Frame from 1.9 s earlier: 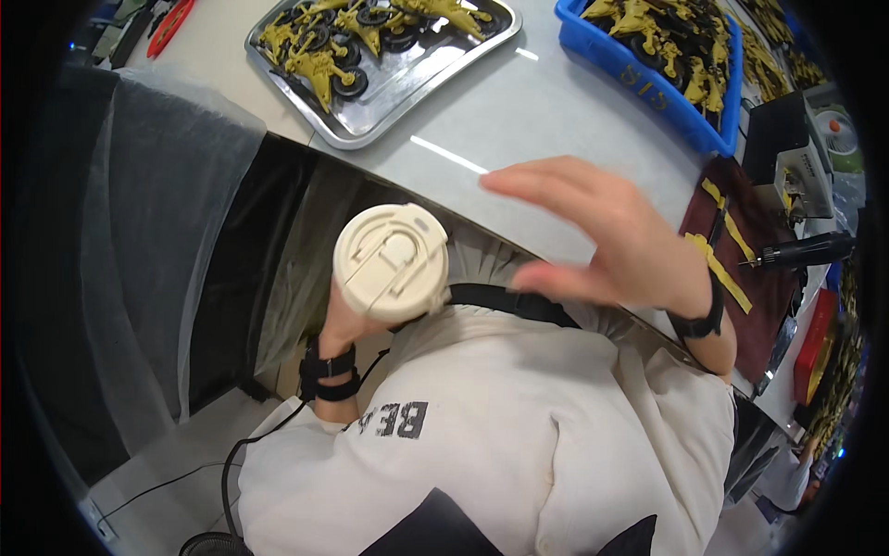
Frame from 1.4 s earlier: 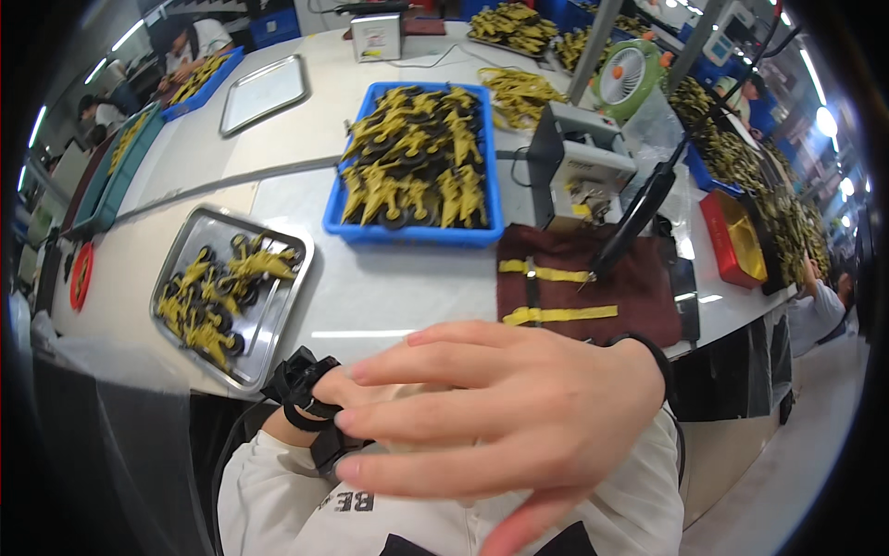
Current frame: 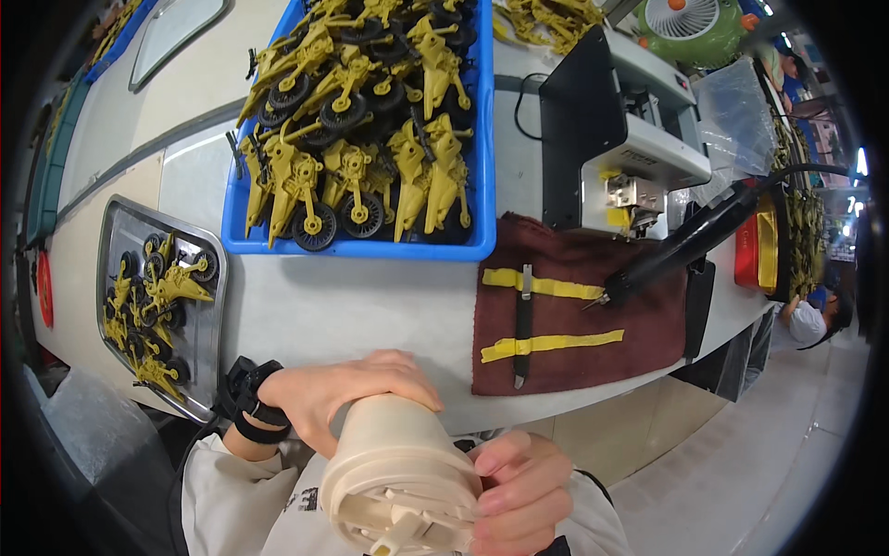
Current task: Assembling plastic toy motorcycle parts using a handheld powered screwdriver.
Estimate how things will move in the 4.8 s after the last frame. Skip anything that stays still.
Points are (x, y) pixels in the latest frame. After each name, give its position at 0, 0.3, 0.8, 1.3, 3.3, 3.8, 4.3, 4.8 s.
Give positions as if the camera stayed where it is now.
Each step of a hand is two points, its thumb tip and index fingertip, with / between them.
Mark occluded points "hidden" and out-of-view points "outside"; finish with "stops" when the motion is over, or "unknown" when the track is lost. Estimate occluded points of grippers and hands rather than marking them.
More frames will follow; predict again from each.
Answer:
cream lidded coffee tumbler: (400, 470) (414, 470) (408, 476) (431, 519) (489, 505) (488, 494) (486, 478) (486, 478)
blue plastic bin of toy motorcycles: (368, 118) (368, 118) (368, 122) (365, 195) (381, 208) stops
black electric screwdriver: (683, 243) (683, 243) (683, 243) (683, 243) (683, 243) (683, 243) (683, 243) (698, 294)
left hand: (357, 465)/(432, 408) (362, 473)/(421, 383) (383, 472)/(408, 391) (405, 516)/(453, 445) (475, 456)/(490, 401) (460, 471)/(490, 389) (315, 395)/(348, 301) (409, 336)/(472, 285)
right hand: outside/(457, 532) (532, 542)/(512, 503) (445, 262)/(423, 240) (433, 382)/(416, 367) (464, 413)/(489, 370) (460, 415)/(487, 367) (740, 279)/(746, 253) (707, 278)/(728, 237)

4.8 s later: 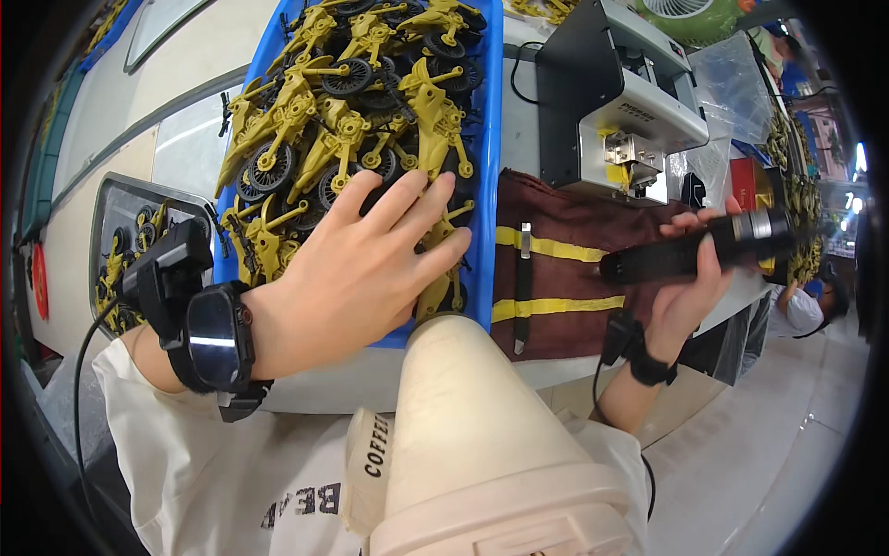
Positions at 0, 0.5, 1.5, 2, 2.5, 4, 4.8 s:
black electric screwdriver: (697, 250) (700, 289) (701, 286) (701, 282) hidden (717, 285) (760, 174)
yellow toy motorcycle with black wheels: (443, 250) (442, 248) (494, 240) (502, 230) (513, 215) (523, 221) (527, 215)
yellow toy motorcycle with black wheels: (435, 118) (435, 118) (486, 107) (493, 109) (504, 99) stops
left hand: (400, 294)/(464, 235) (395, 302)/(454, 258) (446, 227)/(497, 216) (438, 274)/(517, 187) (475, 281)/(531, 162) (483, 281)/(526, 167) (491, 273)/(527, 161)
right hand: (707, 233)/(724, 195) (718, 303)/(724, 225) (735, 299)/(725, 225) (734, 295)/(723, 220) unknown

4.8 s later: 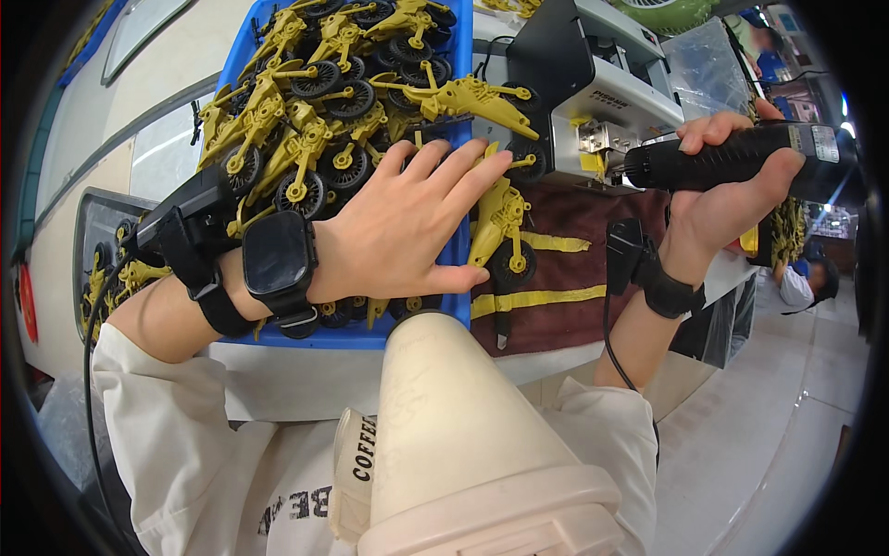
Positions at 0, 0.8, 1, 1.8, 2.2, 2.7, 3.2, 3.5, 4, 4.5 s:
black electric screwdriver: (736, 157) (713, 161) (707, 126) (702, 137) (752, 181) (729, 137) (734, 144) (732, 165) (738, 147) (731, 138)
left hand: (467, 268)/(498, 155) (470, 271)/(501, 155) (469, 269)/(503, 155) (477, 266)/(511, 148) (471, 261)/(513, 150) (468, 256)/(513, 149) (471, 259)/(516, 147) (469, 256)/(513, 139) (474, 259)/(495, 139) unknown
right hand: (796, 154)/(747, 93) (769, 156)/(735, 121) (766, 127)/(726, 89) (759, 128)/(721, 88) (825, 207)/(771, 120) (749, 97)/(734, 68) (750, 106)/(737, 89) (751, 131)/(735, 103) (804, 119)/(760, 67) (756, 99)/(729, 77)

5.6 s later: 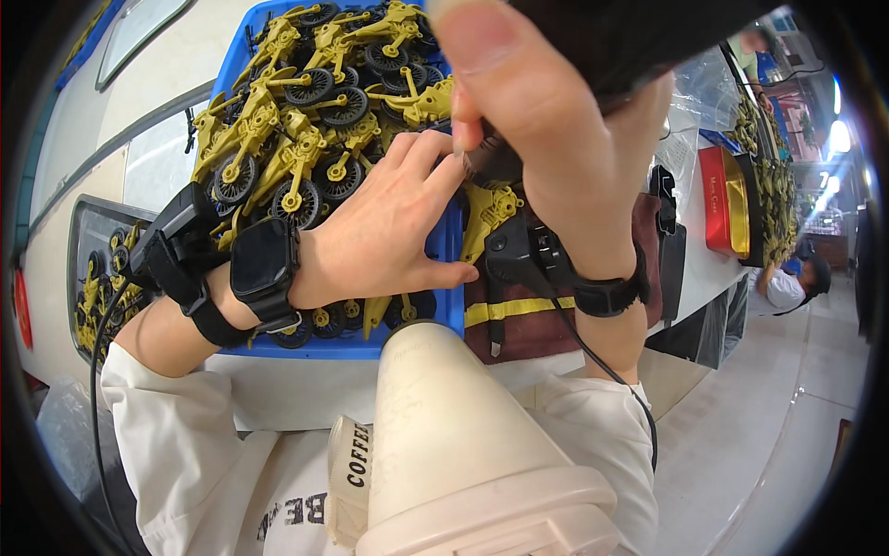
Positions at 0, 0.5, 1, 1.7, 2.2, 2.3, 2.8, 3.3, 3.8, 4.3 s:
black electric screwdriver: (611, 56) (735, 133) (709, 153) (631, 66) (647, 85) (679, 92) (712, 115) (699, 112) (701, 157) (709, 162)
yellow toy motorcycle with black wheels: (490, 208) (500, 207) (489, 206) (492, 203) (492, 202) (493, 204) (512, 198) stops
left hand: (455, 269)/(474, 162) (466, 264)/(485, 150) (460, 265)/(478, 149) (460, 263)/(477, 149) (460, 263)/(478, 149) (461, 262)/(478, 148) (468, 257)/(501, 143) (473, 258)/(526, 153) (473, 259)/(508, 149) (472, 258)/(517, 150)

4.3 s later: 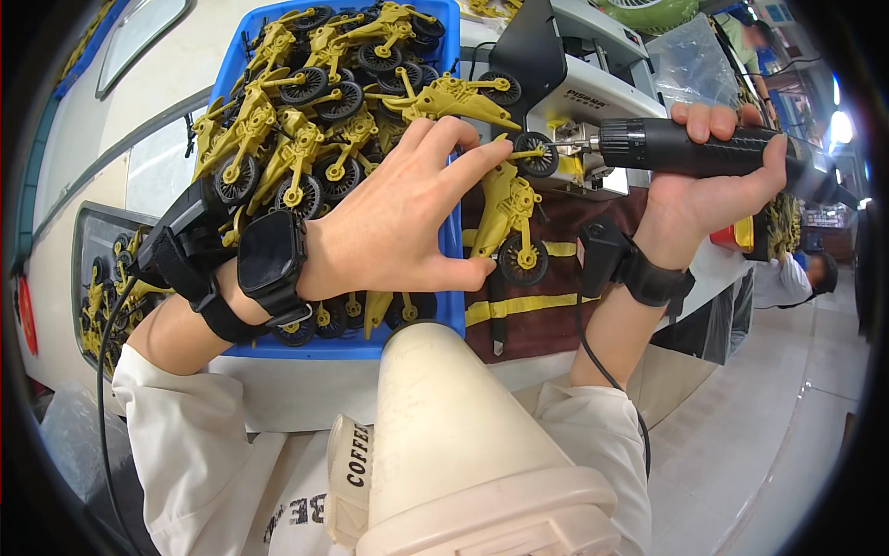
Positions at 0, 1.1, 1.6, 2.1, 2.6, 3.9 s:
black electric screwdriver: (706, 150) (651, 64) (649, 68) (658, 76) (740, 157) (684, 116)
yellow toy motorcycle with black wheels: (510, 197) (508, 196) (508, 196) (507, 196) (513, 178) (509, 168)
left hand: (468, 254)/(509, 145) (470, 251)/(510, 145) (470, 252)/(515, 144) (475, 242)/(522, 139) (484, 223)/(528, 126) (481, 214)/(525, 105)
right hand: (781, 148)/(744, 109) outside outside outside (788, 119)/(757, 81) (751, 35)/(691, 15)

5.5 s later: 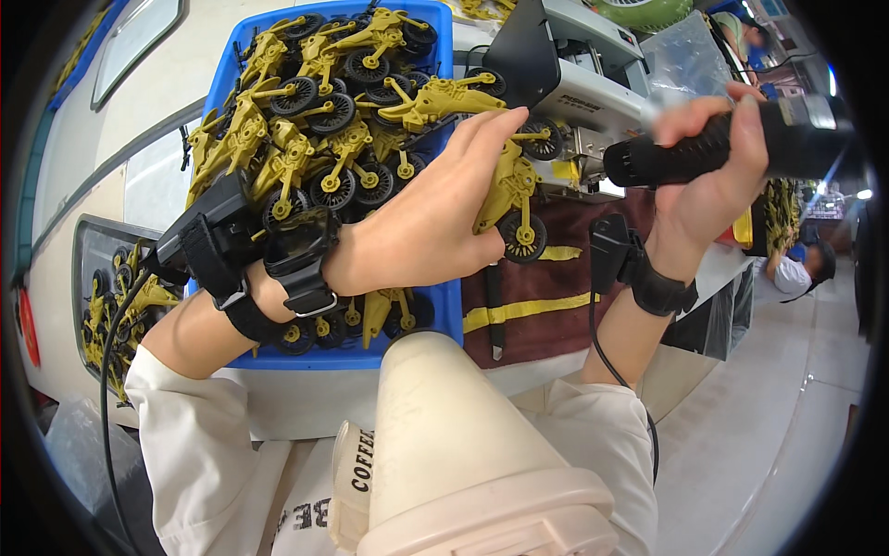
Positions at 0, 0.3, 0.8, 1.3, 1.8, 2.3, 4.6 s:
black electric screwdriver: (715, 145) (707, 171) (696, 191) (646, 124) (617, 121) (660, 123) (708, 135)
left hand: (488, 223)/(529, 107) (485, 221)/(530, 109) (487, 228)/(521, 116) (486, 225)/(528, 121) (486, 226)/(524, 124) (480, 229)/(512, 129) (474, 220)/(513, 116)
right hand: (741, 103)/(716, 77) (763, 148)/(716, 87) (858, 233)/(729, 0) (781, 130)/outside (747, 124)/outside (800, 134)/outside (719, 98)/(690, 72)

